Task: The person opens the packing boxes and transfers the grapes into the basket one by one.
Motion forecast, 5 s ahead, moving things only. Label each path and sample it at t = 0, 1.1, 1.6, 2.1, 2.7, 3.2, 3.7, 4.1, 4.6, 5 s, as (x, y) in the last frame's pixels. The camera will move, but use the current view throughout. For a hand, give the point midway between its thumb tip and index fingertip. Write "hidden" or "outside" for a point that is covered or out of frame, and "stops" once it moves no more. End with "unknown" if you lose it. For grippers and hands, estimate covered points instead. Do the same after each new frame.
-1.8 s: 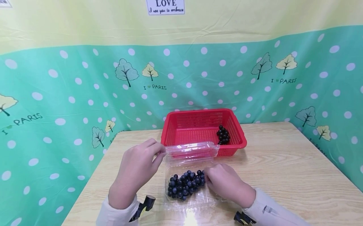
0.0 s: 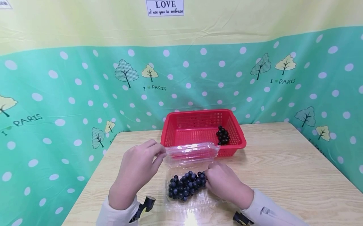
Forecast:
large bunch of dark blue grapes: (187, 185) (185, 188) (185, 188) (186, 188) (188, 187) (192, 186) (195, 184) (198, 182) (201, 180) (202, 179)
right hand: (209, 181) (200, 177) (200, 177) (200, 178) (199, 175) (199, 174) (201, 172) (202, 170) (203, 169) (204, 168)

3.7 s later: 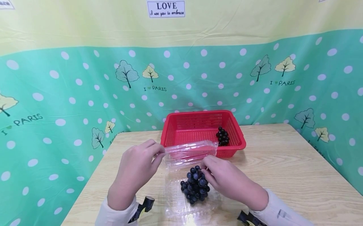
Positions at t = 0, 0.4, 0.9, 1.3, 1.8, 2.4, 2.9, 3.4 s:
large bunch of dark blue grapes: (195, 185) (198, 183) (201, 181) (203, 179) (205, 178) (210, 174) (213, 171) (216, 167)
right hand: (201, 172) (202, 171) (203, 170) (204, 168) (207, 165) (212, 162) (216, 157) (221, 154)

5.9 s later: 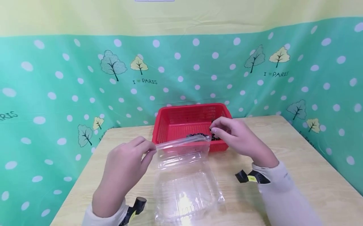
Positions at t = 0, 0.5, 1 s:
right hand: (211, 131) (213, 134) (212, 139)

